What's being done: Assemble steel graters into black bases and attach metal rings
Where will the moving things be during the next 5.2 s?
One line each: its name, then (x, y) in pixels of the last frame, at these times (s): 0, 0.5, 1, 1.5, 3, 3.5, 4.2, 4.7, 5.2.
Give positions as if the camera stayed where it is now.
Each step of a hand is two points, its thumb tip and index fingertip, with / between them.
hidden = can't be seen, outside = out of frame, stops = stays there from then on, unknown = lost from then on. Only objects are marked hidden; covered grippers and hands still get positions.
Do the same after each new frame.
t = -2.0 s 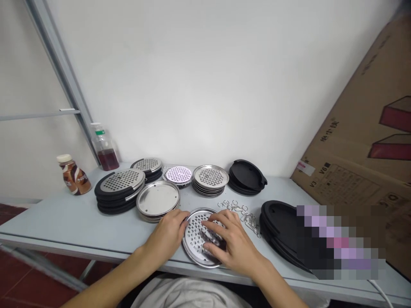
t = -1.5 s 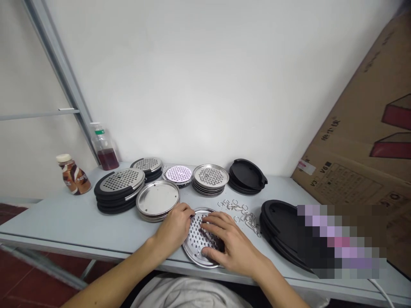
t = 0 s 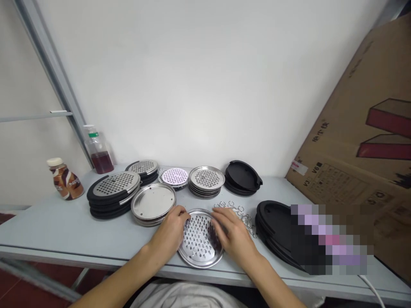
left hand: (180, 220)/(193, 219) (180, 220)/(193, 214) (180, 220)/(194, 216) (180, 220)/(193, 218) (199, 219)/(198, 218) (205, 216)/(206, 214) (204, 216)/(204, 215) (201, 219)/(206, 217) (202, 220)/(205, 214)
right hand: (215, 221)/(208, 214) (234, 215)/(222, 209) (227, 217)/(221, 218) (228, 216)/(225, 220) (210, 218)/(209, 213) (212, 217)/(210, 213) (206, 224)/(195, 219) (209, 223)/(201, 218) (211, 223)/(206, 221)

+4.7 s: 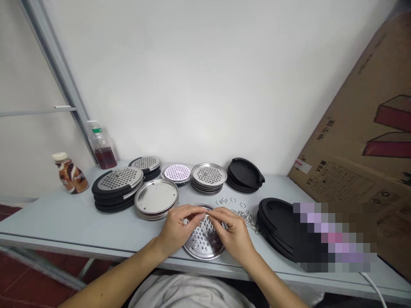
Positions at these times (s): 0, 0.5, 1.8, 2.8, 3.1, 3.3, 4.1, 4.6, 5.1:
small metal ring with clip: (207, 213) (207, 212) (207, 212) (208, 213) (205, 212) (204, 213) (207, 216) (225, 208) (232, 218)
left hand: (203, 214)/(208, 212) (204, 216)/(207, 210) (205, 219)/(210, 210) (202, 218)/(211, 212) (198, 214)/(206, 206) (199, 214)/(207, 206) (201, 215)/(206, 214) (203, 217)/(209, 219) (201, 219)/(208, 220)
right hand: (211, 218)/(203, 213) (213, 218)/(209, 217) (212, 218)/(203, 214) (211, 219)/(200, 216) (209, 218)/(202, 212) (208, 220)/(203, 217) (210, 223)/(205, 218) (229, 205)/(228, 207) (234, 219)/(228, 218)

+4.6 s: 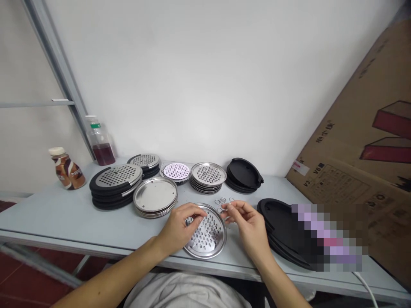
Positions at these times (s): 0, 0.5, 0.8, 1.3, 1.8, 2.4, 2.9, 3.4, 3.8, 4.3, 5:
round perforated steel grater plate: (208, 174) (208, 174) (208, 174) (210, 173) (216, 169) (213, 205) (203, 216) (202, 220) (203, 228) (202, 228) (202, 225)
small metal ring with clip: (224, 208) (230, 217) (230, 222) hidden hidden hidden hidden hidden hidden hidden hidden
left hand: (202, 216)/(209, 218) (200, 218)/(207, 219) (201, 212)/(210, 209) (204, 185)/(208, 185) (205, 182)/(210, 185) (191, 205)/(191, 195) (187, 237)/(183, 200) (184, 241)/(186, 208) (183, 253)/(189, 216) (186, 255)/(189, 213) (189, 251)/(190, 210)
right hand: (228, 205)/(227, 207) (233, 218)/(226, 218) (235, 223)/(229, 225) (230, 213)/(224, 211) (230, 209)/(225, 206) (232, 207)/(238, 187) (220, 244)/(219, 199) (220, 244)/(215, 214) (224, 254)/(218, 220) (218, 257)/(216, 216) (214, 257)/(215, 213)

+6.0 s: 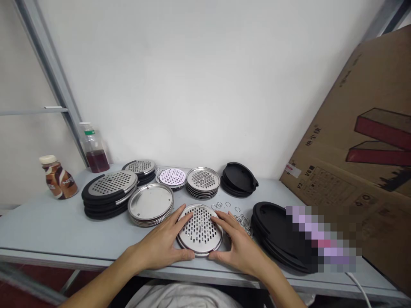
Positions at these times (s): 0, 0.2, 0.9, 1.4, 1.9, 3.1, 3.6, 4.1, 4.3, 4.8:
round perforated steel grater plate: (200, 228) (199, 228) (200, 228) (200, 228) (200, 228) (200, 234) (200, 234) (199, 233) (199, 231) (203, 212)
round black plastic base: (240, 177) (240, 177) (238, 176) (248, 193) (242, 222) (211, 236) (209, 236) (209, 234) (208, 232) (205, 223)
right hand: (212, 257)/(212, 218) (212, 246)/(212, 214) (247, 174)/(252, 173) (258, 183)/(255, 172) (252, 214)/(249, 195) (223, 233)/(222, 221) (221, 230)/(217, 218) (234, 239)/(221, 224) (231, 249)/(213, 229) (223, 232)/(221, 221)

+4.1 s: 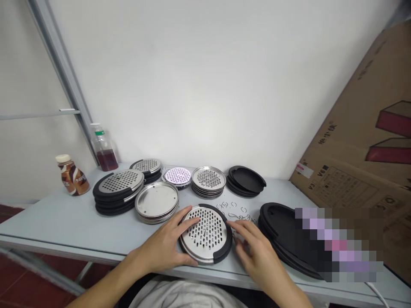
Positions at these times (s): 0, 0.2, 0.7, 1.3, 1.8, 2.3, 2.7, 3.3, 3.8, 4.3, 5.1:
round perforated steel grater plate: (204, 232) (204, 230) (208, 211) hidden hidden hidden hidden hidden hidden hidden hidden
round black plastic base: (214, 234) (213, 232) (210, 222) (208, 230) (204, 236) stops
small metal ring with clip: (233, 236) (233, 236) (233, 236) (233, 236) (233, 236) (233, 236) (233, 228) (233, 228) (232, 216) (208, 203) (203, 208)
left hand: (193, 267)/(198, 219) (193, 262)/(197, 219) (194, 238)/(184, 197) (195, 216)/(194, 203) (191, 218)/(190, 212) (188, 219)/(191, 212) (188, 220)/(193, 212) (188, 220)/(193, 213) (189, 218)/(193, 209) (207, 203)/(209, 201) (200, 206)/(207, 206)
right hand: (240, 239)/(226, 224) (237, 250)/(218, 229) (229, 232)/(227, 221) (223, 227)/(224, 212) (222, 229)/(220, 218) (241, 222)/(234, 218) (234, 228)/(228, 223) (242, 233)/(236, 233) (234, 213)/(233, 216) (210, 197)/(213, 198) (211, 209)/(204, 208)

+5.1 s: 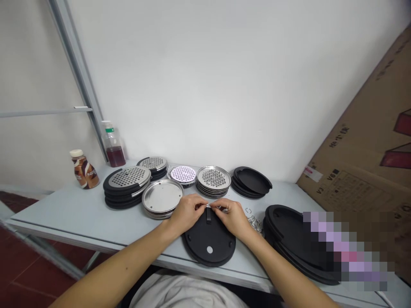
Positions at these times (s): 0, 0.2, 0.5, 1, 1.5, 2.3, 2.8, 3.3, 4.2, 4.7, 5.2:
left hand: (205, 205)/(211, 205) (204, 205)/(210, 204) (203, 206)/(210, 205) (200, 213)/(211, 206) (199, 216)/(210, 208) (200, 216)/(213, 209) (199, 212)/(208, 208) (200, 212)/(208, 209) (200, 272)/(207, 219) stops
right hand: (215, 207)/(209, 207) (216, 209)/(208, 208) (217, 210)/(208, 208) (216, 210)/(207, 209) (215, 211)/(209, 211) (217, 210)/(213, 212) (218, 210)/(212, 208) (220, 210)/(212, 208) (222, 255)/(219, 229) unknown

